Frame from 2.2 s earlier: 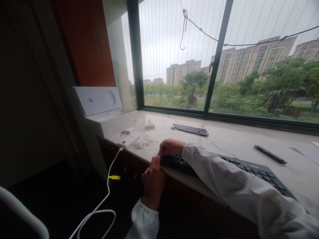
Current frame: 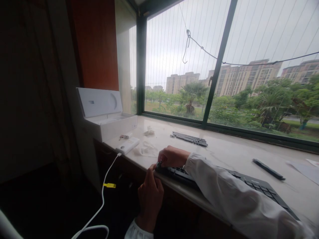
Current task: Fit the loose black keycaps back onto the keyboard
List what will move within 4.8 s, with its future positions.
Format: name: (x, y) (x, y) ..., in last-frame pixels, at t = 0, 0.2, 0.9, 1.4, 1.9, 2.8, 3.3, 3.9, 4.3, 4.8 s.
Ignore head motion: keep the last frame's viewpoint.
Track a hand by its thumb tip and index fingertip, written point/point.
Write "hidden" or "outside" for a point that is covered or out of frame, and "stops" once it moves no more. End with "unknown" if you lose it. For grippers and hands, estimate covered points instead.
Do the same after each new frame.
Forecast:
long black keycap: hidden hidden hidden hidden hidden hidden hidden (204, 144) (201, 144) (215, 152)
right hand: (163, 167)/(159, 163) (162, 166)/(158, 161) (162, 167)/(157, 163) (162, 167)/(158, 164) (161, 167)/(158, 164) (160, 163)/(158, 160) (162, 160)/(163, 156) (208, 145)/(207, 144) (204, 145)/(204, 145) (219, 155)/(219, 155)

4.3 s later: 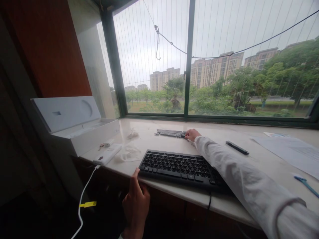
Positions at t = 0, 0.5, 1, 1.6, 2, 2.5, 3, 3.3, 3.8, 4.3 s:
long black keycap: (183, 137) (192, 144) (201, 173) (203, 173) (203, 174) (203, 175) (203, 174) (204, 174) (201, 174) (201, 174)
left hand: (140, 183)/(138, 170) (139, 182)/(137, 169) (184, 174)/(188, 168) (192, 179)/(202, 171) (193, 179)/(202, 172) (196, 178)/(202, 174) (193, 177)/(196, 163) stops
right hand: (185, 138)/(186, 137) (196, 145)/(196, 145) (205, 176)/(202, 172) (209, 177)/(207, 178) (212, 175)/(208, 181) (215, 176)/(207, 184) (222, 174)/(210, 179) (224, 173)/(209, 176) (225, 175)/(203, 175) (224, 175)/(205, 177)

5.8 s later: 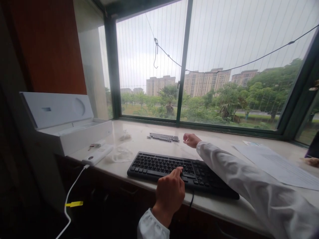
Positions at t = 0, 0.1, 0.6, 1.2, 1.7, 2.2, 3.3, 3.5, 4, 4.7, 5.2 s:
wide black keycap: (176, 139) (176, 139) (177, 140) (189, 168) (188, 170) stops
left hand: (179, 178)/(184, 168) (179, 178)/(184, 169) (179, 178)/(184, 169) (179, 178)/(183, 169) (179, 177)/(183, 169) (186, 178)/(189, 168) stops
right hand: (185, 142)/(184, 141) (181, 142)/(181, 140) (178, 142)/(179, 140) (194, 169)/(191, 167) (193, 172)/(190, 171) (195, 173)/(190, 173) (197, 173)/(192, 176) (196, 173)/(191, 174) stops

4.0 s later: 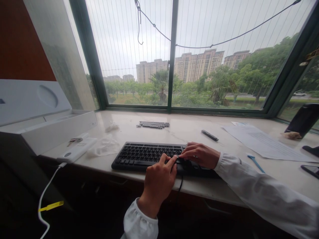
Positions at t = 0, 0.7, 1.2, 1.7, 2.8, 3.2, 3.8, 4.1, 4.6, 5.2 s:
left hand: (176, 165)/(178, 156) (176, 165)/(179, 156) (176, 165)/(178, 156) (176, 165)/(177, 156) (172, 164)/(173, 148) (171, 164)/(174, 152) (167, 167)/(173, 162) (166, 167)/(172, 159) (166, 167)/(171, 158) (166, 165)/(171, 157)
right hand: (185, 158)/(179, 159) (186, 158)/(179, 159) (186, 158)/(179, 160) (187, 160)/(181, 163) (192, 158)/(180, 162) (192, 157)/(182, 164) (190, 141)/(181, 144) (170, 129)/(168, 128) (169, 125)/(170, 125) (170, 125)/(170, 125)

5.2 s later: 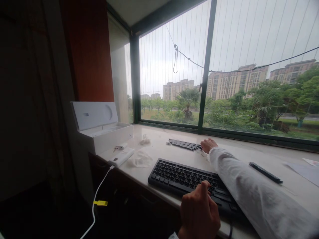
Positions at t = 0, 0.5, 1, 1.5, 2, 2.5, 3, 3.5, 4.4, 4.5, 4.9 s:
small black keycap: (200, 147) (211, 149) (231, 161) (225, 168) (226, 168) (227, 173) (227, 170) (218, 168) (221, 184) (219, 183) (222, 187)
left hand: (207, 197)/(212, 187) (207, 198)/(211, 187) (209, 200)/(212, 189) (203, 181)/(204, 177) (200, 182)/(203, 181) (201, 182)/(203, 182) (200, 182)/(203, 182) (200, 181)/(203, 182) (202, 182)/(205, 185) stops
right hand: (203, 148)/(203, 148) (213, 152)/(213, 151) (231, 163)/(232, 164) (232, 170)/(228, 169) (225, 171)/(218, 166) (222, 175)/(223, 174) (222, 169)/(223, 170) (217, 169)/(216, 168) (228, 194)/(219, 182) (228, 194)/(217, 181) (229, 192)/(220, 184)

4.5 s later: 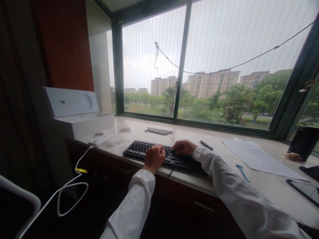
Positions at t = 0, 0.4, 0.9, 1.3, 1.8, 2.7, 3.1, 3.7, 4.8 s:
left hand: (161, 150)/(164, 152) (161, 150)/(163, 152) (161, 150)/(163, 152) (161, 150)/(163, 153) (166, 152)/(171, 152) (169, 155)/(178, 150) (170, 156)/(177, 152) (169, 155)/(177, 152) (173, 151)/(175, 154)
right hand: (176, 155)/(173, 150) (176, 154)/(175, 152) (177, 154)/(175, 152) (177, 155)/(175, 153) (177, 155)/(177, 154) stops

